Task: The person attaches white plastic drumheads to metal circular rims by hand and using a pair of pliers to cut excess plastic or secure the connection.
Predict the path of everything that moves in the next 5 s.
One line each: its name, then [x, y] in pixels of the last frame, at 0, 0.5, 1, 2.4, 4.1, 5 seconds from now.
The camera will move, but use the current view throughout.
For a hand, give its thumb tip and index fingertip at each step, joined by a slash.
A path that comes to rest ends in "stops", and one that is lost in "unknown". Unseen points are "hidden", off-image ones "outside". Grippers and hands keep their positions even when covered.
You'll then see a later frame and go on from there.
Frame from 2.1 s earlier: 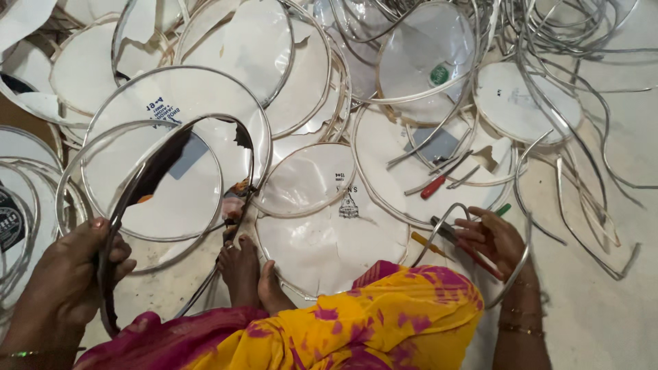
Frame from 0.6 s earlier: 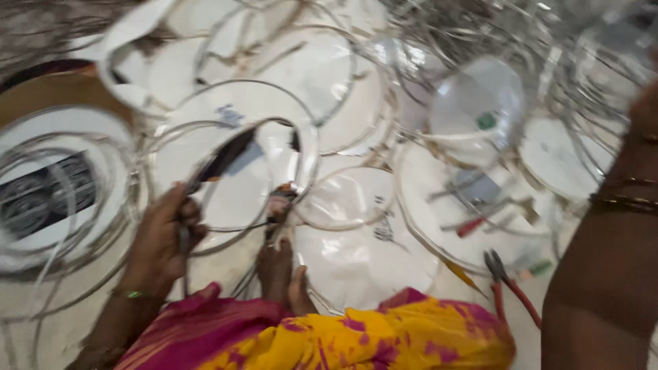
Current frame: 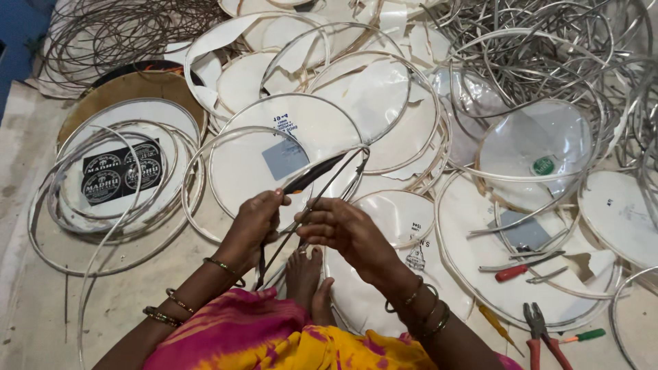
hoop with torn dark printed film: [306, 211] [138, 141] [130, 205] [89, 194] [25, 338] [25, 338]
metal rim with clear plastic edge: [247, 187] [247, 187] [247, 187] [247, 187] [247, 187] [239, 171]
thin dark wire: [314, 206] [456, 122] hidden hidden hidden hidden
left hand: [277, 192]/[287, 205] [104, 173]/[124, 174] [126, 175]/[131, 176] [83, 211]/[103, 203] [178, 114]/[173, 119] [199, 198]/[204, 198]
right hand: [339, 201]/[311, 207] [480, 148]/[454, 149] [440, 232]/[435, 222] [363, 241]/[362, 232] [382, 230]/[381, 224] [371, 240]/[371, 237]

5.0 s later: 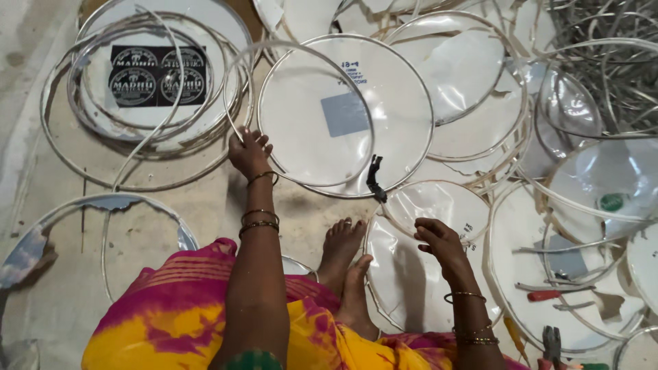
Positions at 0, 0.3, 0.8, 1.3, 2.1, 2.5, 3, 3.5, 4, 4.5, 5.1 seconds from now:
metal rim with clear plastic edge: [300, 113] [328, 88] [458, 105] [501, 93] [467, 118] [478, 106] [506, 171] [502, 238] [615, 57] [595, 88] [518, 95]
left hand: [246, 130]/[250, 130] [277, 98]/[270, 84] [304, 73]/[314, 63] [313, 82]/[328, 65] [265, 86]/[325, 80] [311, 84]/[319, 66] [380, 134]/[401, 94] [428, 156]/[458, 123] [325, 87]/[340, 55] [385, 127]/[385, 91] [350, 101]/[355, 79]
right hand: [421, 228]/[417, 222] [430, 227]/[426, 220] [522, 212]/[497, 197] [539, 228]/[544, 204] [556, 243]/[551, 217] [541, 232]/[542, 207] [624, 219]/outside [648, 183]/outside outside outside [566, 227]/[565, 220]

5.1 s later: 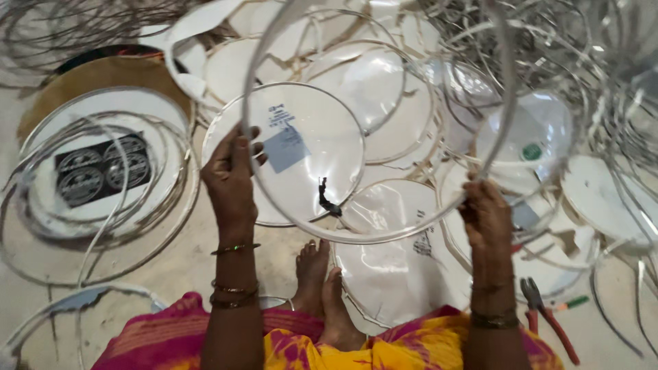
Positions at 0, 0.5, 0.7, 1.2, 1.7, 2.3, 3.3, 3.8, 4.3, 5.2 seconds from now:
metal rim with clear plastic edge: [378, 98] [350, 104] [340, 104] [349, 112] [346, 104] [312, 112] [329, 120] [334, 117] [314, 111] [259, 157]
red-handled pliers: [539, 313] [539, 313] [539, 313] [548, 311] [553, 312] [443, 257] [412, 267] [410, 272] [388, 248] [371, 255]
left hand: [245, 141]/[245, 124] [239, 145]/[248, 137] [222, 149]/[236, 154] [256, 148]/[261, 151] [241, 128]/[247, 113] [184, 61]/[202, 105] [150, 68]/[169, 111] [159, 70]/[174, 111] [173, 69]/[185, 108] [130, 122]/[144, 135]
right hand: [474, 186]/[472, 180] [448, 196]/[442, 186] [498, 208]/[495, 197] [532, 317]/[539, 321] [546, 302]/[544, 305] [437, 257]/[426, 245] [421, 281]/[394, 253] [418, 282]/[394, 259] [395, 259]/[388, 251] [369, 282]/[367, 270]

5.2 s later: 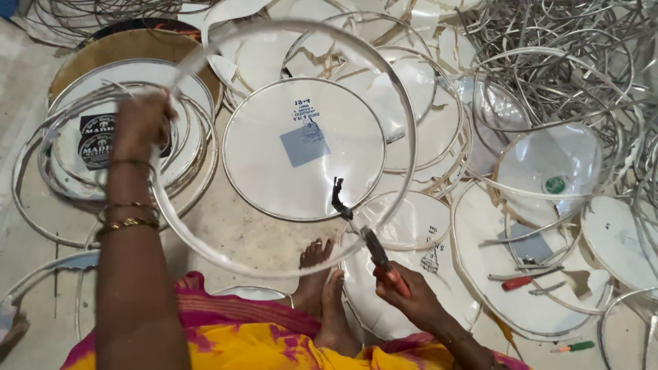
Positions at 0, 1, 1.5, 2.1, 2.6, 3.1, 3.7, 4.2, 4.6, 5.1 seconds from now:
metal rim with clear plastic edge: [285, 147] [473, 261] [277, 177] [294, 186] [456, 166] [302, 121] [295, 210] [332, 110] [465, 243] [266, 170]
red-handled pliers: [385, 263] [404, 246] [359, 272] [333, 283] [394, 230] [379, 237] [278, 308] [378, 225] [409, 222] [307, 300]
left hand: [167, 93]/[178, 108] [464, 316]/[477, 291] [196, 154]/[206, 151] [238, 168]/[242, 171] [324, 220]/[318, 206] [192, 132]/[184, 119] [283, 209]/[283, 214] [261, 123]/[266, 118] [421, 264]/[427, 257] [233, 181]/[233, 188]
right hand: [377, 289]/[376, 278] [395, 258]/[399, 271] [359, 296]/[366, 289] [331, 294]/[333, 269] [386, 244]/[390, 260] [374, 259]/[380, 259] [299, 328]/[285, 290] [376, 249]/[381, 256] [397, 250]/[399, 255] [330, 315]/[319, 293]

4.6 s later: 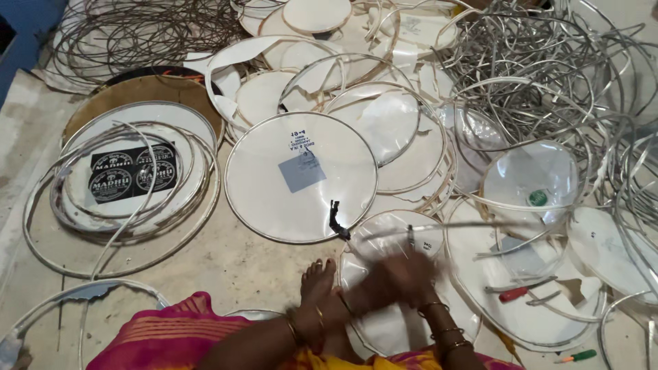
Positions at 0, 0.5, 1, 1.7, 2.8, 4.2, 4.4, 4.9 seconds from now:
metal rim with clear plastic edge: [463, 257] [272, 199] [345, 191] [488, 299] [358, 174] [360, 182] [411, 242] [303, 117]
red-handled pliers: [411, 243] [314, 315] [370, 263] [411, 258] [392, 282] [390, 266] [402, 273] [387, 242]
left hand: [423, 280]/[428, 272] [242, 209]/[242, 216] [278, 207]/[277, 224] outside/[456, 359] [272, 179]/[284, 188] [276, 198]/[285, 201] [336, 281]/[326, 259] [189, 135]/[199, 137]
right hand: [401, 271]/[403, 276] [336, 328]/[325, 308] [364, 276]/[366, 264] [403, 272]/[407, 284] [381, 284]/[377, 266] [374, 291]/[371, 270] [389, 265]/[389, 266] [384, 268]/[391, 267]

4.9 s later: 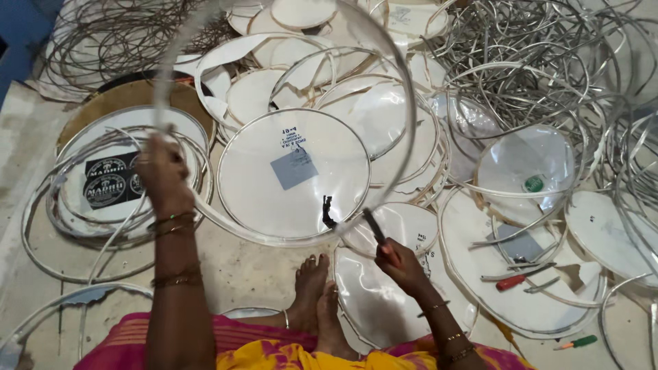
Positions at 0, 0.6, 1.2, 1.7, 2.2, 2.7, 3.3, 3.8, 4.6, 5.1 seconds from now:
metal rim with clear plastic edge: [286, 113] [461, 239] [273, 178] [330, 196] [460, 233] [312, 107] [367, 226] [413, 165] [305, 160] [387, 203]
red-handled pliers: [378, 234] [400, 228] [323, 277] [331, 293] [394, 232] [379, 243] [346, 317] [375, 238] [359, 262] [394, 281]
left hand: [168, 138]/[180, 140] [348, 241]/[348, 221] [221, 197]/[230, 202] [279, 217]/[282, 222] [398, 271]/[408, 249] [194, 139]/[189, 132] [326, 244]/[332, 243] [354, 205]/[351, 179] [210, 170]/[223, 168] [317, 230]/[323, 236]
right hand: [377, 260]/[383, 259] [392, 254]/[392, 266] [329, 299]/[327, 276] [333, 304]/[332, 270] [385, 259]/[389, 271] [375, 267]/[380, 268] [341, 318]/[342, 298] [372, 262]/[378, 271] [358, 299]/[360, 286] [380, 297]/[379, 281]

